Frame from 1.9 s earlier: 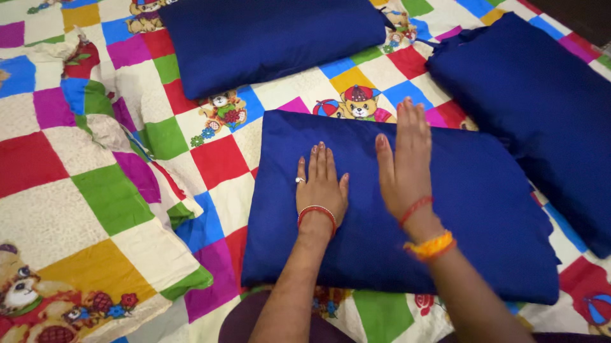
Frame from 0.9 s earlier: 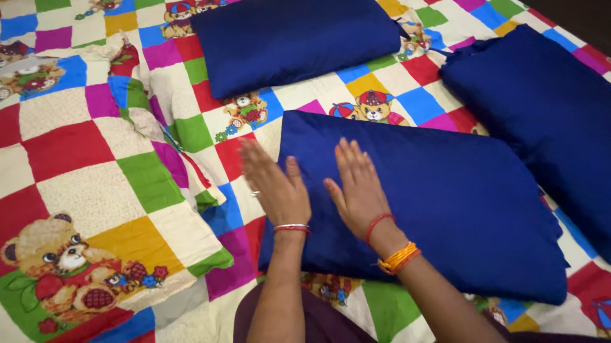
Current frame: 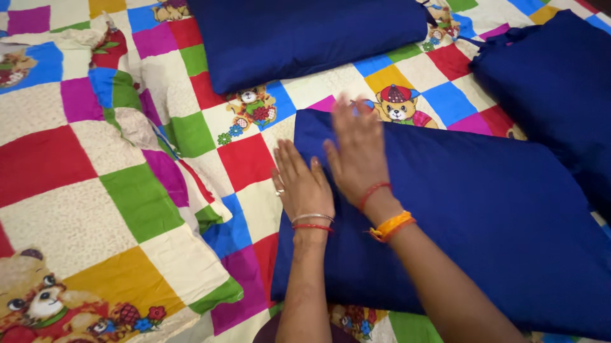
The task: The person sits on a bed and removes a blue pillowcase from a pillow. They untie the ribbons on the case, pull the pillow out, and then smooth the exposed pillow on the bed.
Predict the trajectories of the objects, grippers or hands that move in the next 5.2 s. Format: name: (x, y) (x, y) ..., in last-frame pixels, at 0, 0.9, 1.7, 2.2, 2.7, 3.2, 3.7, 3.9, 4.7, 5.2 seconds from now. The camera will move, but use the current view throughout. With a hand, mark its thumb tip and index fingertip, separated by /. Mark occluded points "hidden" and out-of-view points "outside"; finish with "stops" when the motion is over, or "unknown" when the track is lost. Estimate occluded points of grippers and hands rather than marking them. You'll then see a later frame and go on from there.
left hand: (315, 159)/(284, 141) (360, 153)/(323, 118) (419, 199)/(398, 158) (442, 221)/(427, 181) (477, 207)/(460, 173) (473, 185)/(459, 152) (472, 186)/(453, 151) (475, 182)/(456, 148) (472, 186)/(457, 152) (521, 220)/(510, 172)
right hand: (328, 146)/(335, 111) (366, 131)/(382, 106) (448, 187)/(483, 150) (519, 199)/(567, 163) (569, 176)/outside (489, 159)/(504, 136) (461, 144)/(465, 124) (537, 109)/(566, 80) (511, 161)/(526, 148) (562, 212)/(571, 201)

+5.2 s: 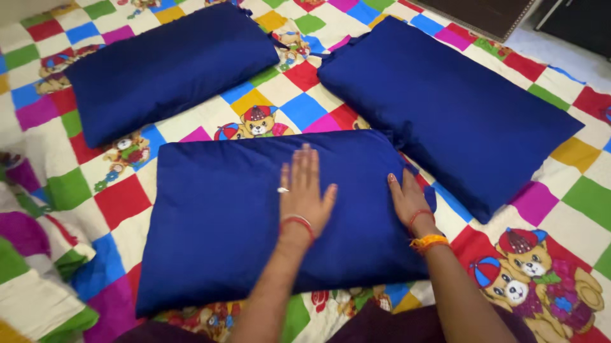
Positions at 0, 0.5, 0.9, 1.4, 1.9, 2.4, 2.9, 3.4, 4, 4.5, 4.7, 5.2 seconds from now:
left hand: (334, 185)/(310, 149) (380, 220)/(368, 184) (368, 238)/(353, 203) (365, 232)/(351, 204) (343, 207)/(331, 179) (343, 208)/(331, 182) (341, 210)/(330, 183) (342, 208)/(331, 181) (364, 224)/(351, 193) (361, 228)/(348, 192) (343, 236)/(333, 203) (324, 229)/(310, 196)
right hand: (391, 173)/(407, 162) (392, 208)/(418, 192) (391, 209)/(428, 190) (387, 209)/(426, 185) (370, 204)/(402, 178) (360, 194)/(385, 163) (379, 188)/(402, 165) (384, 196)/(408, 179) (362, 213)/(374, 189) (366, 209)/(383, 184) (373, 208)/(406, 183) (344, 213)/(361, 183)

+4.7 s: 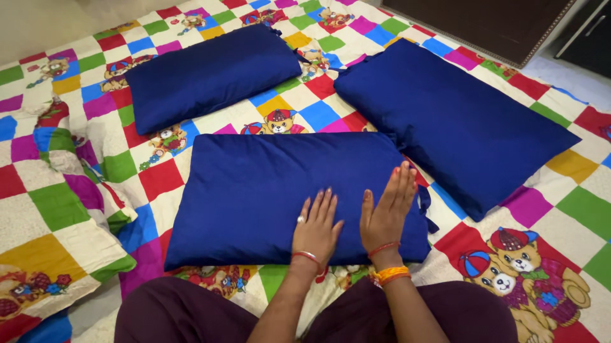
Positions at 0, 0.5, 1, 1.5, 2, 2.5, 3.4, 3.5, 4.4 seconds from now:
left hand: (344, 220)/(337, 190) (328, 213)/(317, 184) (303, 213)/(291, 180) (260, 199)/(246, 167) (242, 189)/(225, 170) (176, 177)/(141, 171) (155, 164)/(158, 162) (158, 162)/(160, 160) (175, 155)/(172, 149)
right hand: (369, 193)/(398, 170) (346, 200)/(362, 175) (327, 216)/(338, 187) (269, 208)/(287, 177) (258, 216)/(264, 183) (218, 224)/(213, 188) (183, 213)/(186, 185) (179, 186)/(176, 157) (192, 148)/(202, 138)

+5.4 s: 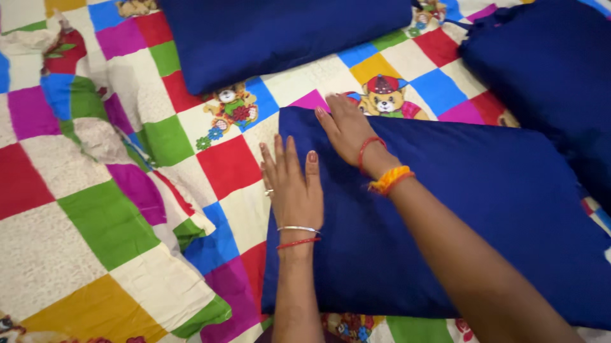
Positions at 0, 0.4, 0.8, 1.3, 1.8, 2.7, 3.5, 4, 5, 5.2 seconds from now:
left hand: (315, 157)/(291, 139) (335, 163)/(287, 133) (354, 188)/(324, 155) (384, 220)/(366, 185) (412, 226)/(399, 187) (395, 188)/(366, 151) (376, 171)/(344, 139) (346, 164)/(312, 134) (446, 187)/(416, 139) (466, 189)/(436, 148)
right hand: (318, 114)/(327, 100) (345, 175)/(362, 143) (384, 197)/(414, 154) (440, 191)/(475, 147) (448, 202)/(481, 163) (415, 174)/(438, 135) (365, 163)/(376, 133) (334, 151)/(344, 123) (434, 166)/(456, 135) (507, 124)/(550, 78)

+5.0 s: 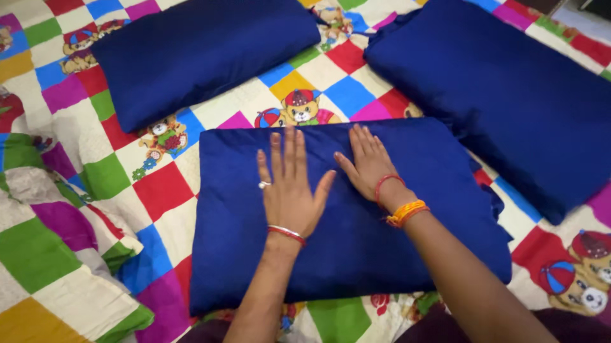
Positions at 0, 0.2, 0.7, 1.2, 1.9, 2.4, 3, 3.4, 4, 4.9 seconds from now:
navy blue satin pillow: (344, 212) (344, 212) (344, 212) (344, 212) (344, 212) (344, 212) (344, 212) (349, 217) (414, 199) (537, 95)
left hand: (330, 171)/(295, 134) (359, 171)/(328, 138) (359, 176)/(333, 147) (362, 216)/(342, 182) (227, 197)/(211, 180) (243, 187)/(229, 167) (235, 190)/(208, 177) (227, 204)/(212, 205) (271, 165)/(246, 138) (470, 51)/(449, 17)
right hand: (335, 155)/(352, 125) (362, 108)/(385, 64) (424, 149)/(441, 131) (472, 185)/(496, 155) (322, 191)/(332, 161) (251, 174)/(261, 145) (429, 164)/(450, 147) (465, 193)/(457, 197) (566, 192)/(552, 180) outside

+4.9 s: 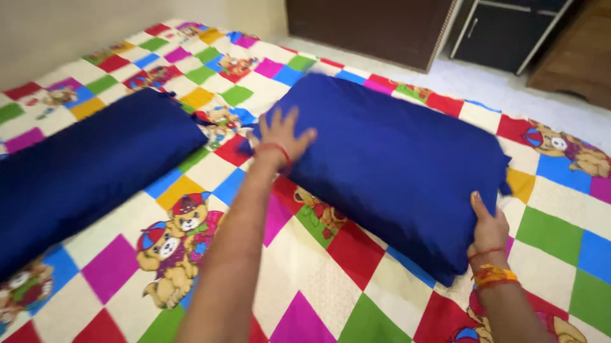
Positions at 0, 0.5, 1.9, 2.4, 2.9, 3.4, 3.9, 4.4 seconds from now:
navy blue satin pillow: (387, 162) (383, 145) (296, 132) stops
navy blue satin pillow: (86, 171) (86, 171) (86, 171) (86, 171) (86, 171) (81, 179) (89, 206) (95, 214)
left hand: (315, 134)/(293, 107) (326, 136)/(280, 117) (242, 225)/(215, 210) (120, 273)/(97, 265) (72, 240)/(52, 221) (53, 211)/(51, 205) (75, 278)/(36, 258) (65, 321)/(34, 275)
right hand: (477, 189)/(478, 190) (467, 178)/(492, 171) (351, 219)/(363, 189) (215, 261)/(214, 237) (159, 227)/(154, 206) (169, 228)/(158, 208) (157, 187)/(158, 192) (115, 211)/(133, 189)

